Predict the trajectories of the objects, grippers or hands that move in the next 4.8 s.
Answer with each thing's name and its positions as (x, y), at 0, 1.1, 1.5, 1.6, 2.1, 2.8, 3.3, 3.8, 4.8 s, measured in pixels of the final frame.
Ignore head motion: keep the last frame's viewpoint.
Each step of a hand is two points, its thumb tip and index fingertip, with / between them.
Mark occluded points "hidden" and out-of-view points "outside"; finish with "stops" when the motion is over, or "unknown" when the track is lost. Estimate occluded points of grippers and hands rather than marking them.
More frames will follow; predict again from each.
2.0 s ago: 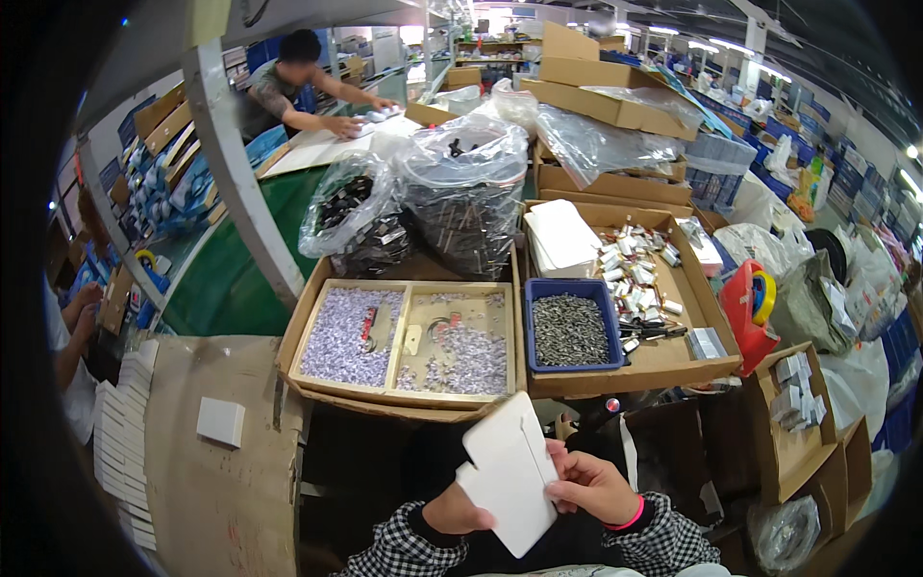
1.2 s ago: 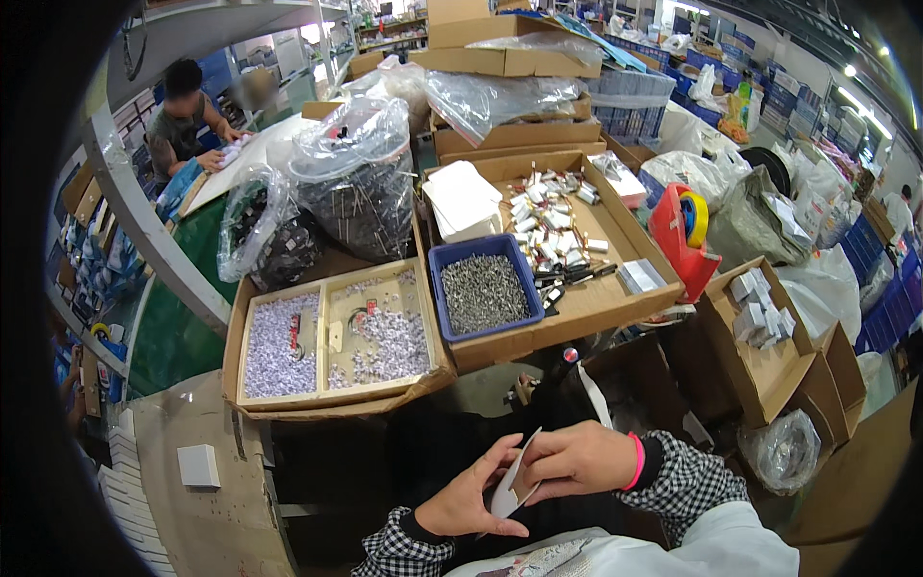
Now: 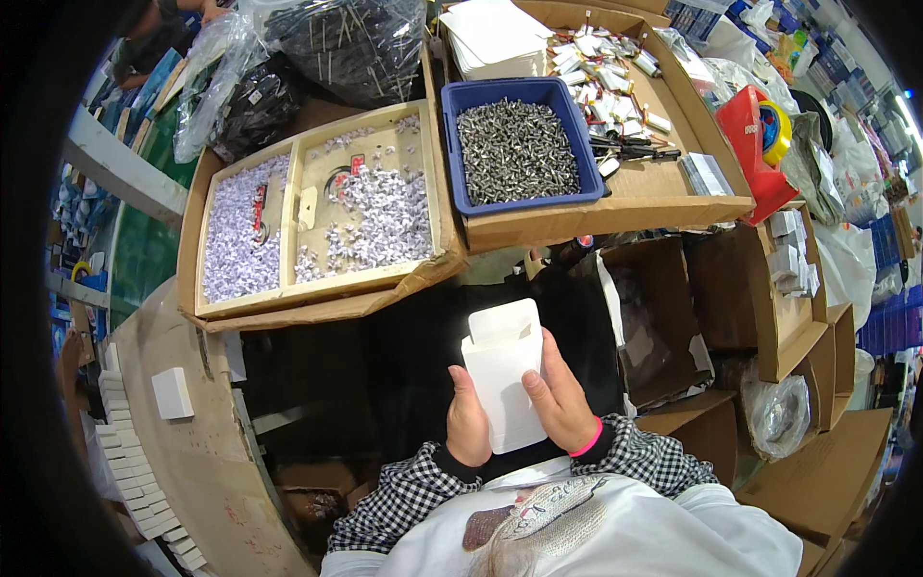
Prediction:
small white cardboard box: (506, 382) (513, 395) (506, 408) (510, 404) (517, 412) (536, 422) (545, 435) (549, 437) (537, 431)
left hand: (454, 367)/(502, 348) (498, 398)/(474, 359) (487, 399)/(480, 381) (488, 396)/(480, 383) (491, 404)/(488, 364) (516, 412)/(518, 399) (526, 429)/(568, 375) (554, 461)/(573, 377) (526, 440)/(525, 406)
right hand: (524, 375)/(529, 331) (534, 385)/(548, 339) (531, 381)/(523, 367) (530, 372)/(523, 359) (541, 385)/(530, 352) (562, 401)/(559, 388) (566, 430)/(547, 413) (567, 421)/(549, 403) (558, 422)/(556, 393)

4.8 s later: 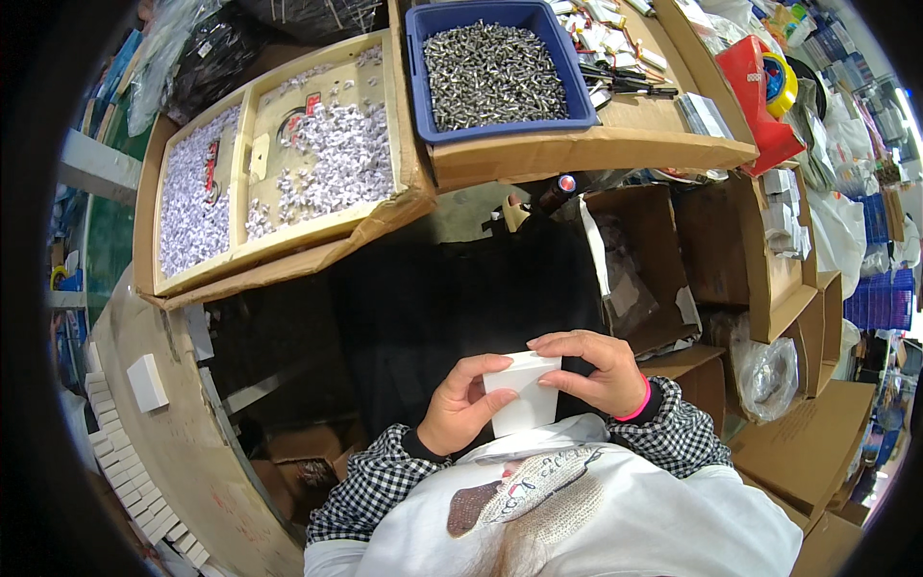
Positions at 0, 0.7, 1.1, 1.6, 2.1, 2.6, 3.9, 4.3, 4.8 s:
small white cardboard box: (522, 392) (523, 390) (514, 387) (507, 375) (504, 376) (508, 382) (487, 373) (499, 373) (492, 385)
piece of clear tape: hidden hidden hidden hidden (791, 121) (766, 154) (494, 352) hidden hidden
left hand: (510, 402)/(507, 365) (512, 383)/(512, 354) (497, 365)/(493, 348) (488, 348)/(486, 329) (484, 350)/(482, 329) (491, 368)/(486, 337) (489, 376)/(463, 329) (493, 381)/(490, 336) (488, 377)/(481, 354)
right hand: (544, 382)/(541, 350) (543, 368)/(538, 343) (536, 353)/(528, 336) (798, 139)/(786, 138) (807, 123)/(792, 127) (784, 157)/(772, 152) (506, 349)/(505, 316) (503, 349)/(504, 314) (498, 397)/(506, 346)

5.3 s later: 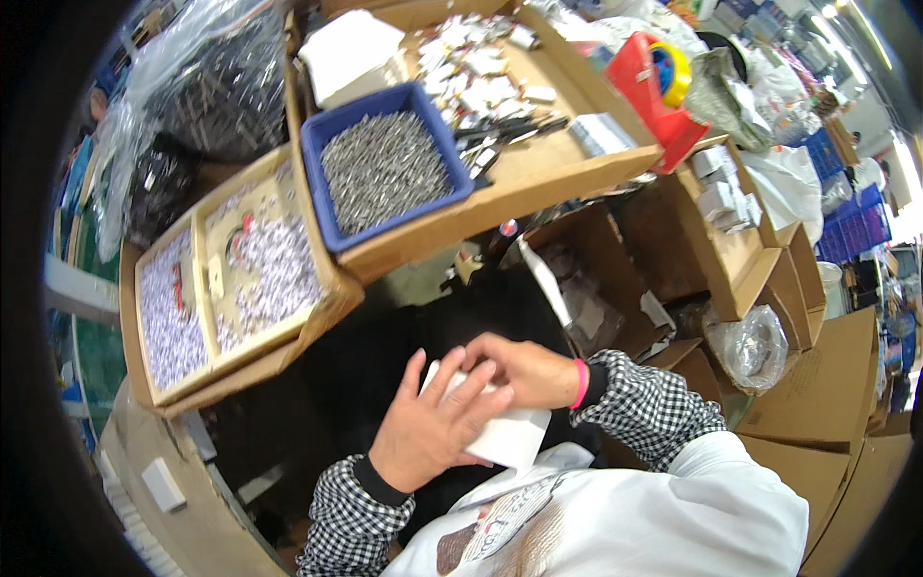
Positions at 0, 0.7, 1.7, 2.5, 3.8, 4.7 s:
small white cardboard box: (498, 423) (503, 399) (461, 390) (452, 408) (453, 396) (446, 402)
small flat silvery packet: (601, 136) (592, 142) hidden (466, 287) (424, 366) hidden
small silver battery with wires: hidden hidden (526, 115) (482, 294) hidden hidden
left hand: (487, 455)/(500, 390) (512, 441)/(497, 372) (459, 422)/(459, 366) (391, 412)/(474, 373) (408, 401)/(469, 375) (395, 412)/(464, 372)
right hand: (477, 402)/(469, 362) (603, 133)/(586, 117) (530, 98)/(539, 93) (515, 278)/(504, 245) (471, 367)/(429, 363) (393, 152)/(394, 143)

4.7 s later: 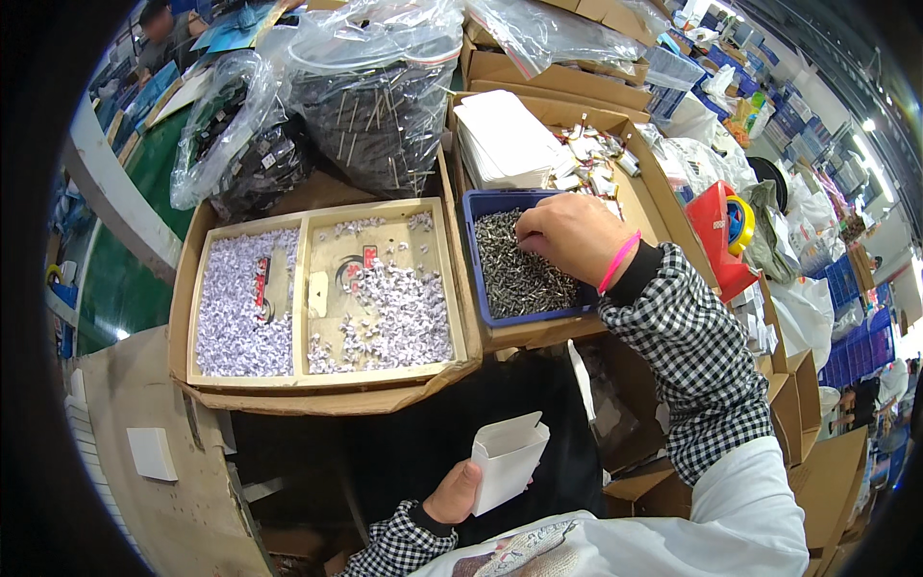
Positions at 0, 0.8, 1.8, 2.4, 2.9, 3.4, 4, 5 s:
small white cardboard box: (506, 464) (505, 465) (513, 464) (519, 463) (505, 473) (468, 479) (512, 477) (515, 472)
thin black tool: hidden hidden (575, 264) (557, 439) (500, 465) hidden hidden hidden
left hand: (469, 465)/(518, 442) (468, 463)/(517, 440) (482, 462)/(524, 437) (488, 481)/(522, 431) (462, 480)/(520, 436) (394, 479)/(501, 450) (460, 482)/(534, 449) (467, 474)/(535, 444)
right hand: (527, 245)/(527, 236) (649, 247)/(644, 246) (591, 297)/(584, 277) (588, 438)/(581, 423) (520, 456)/(506, 442) (590, 340)/(582, 328) (598, 223)/(597, 216) (577, 230)/(579, 209)

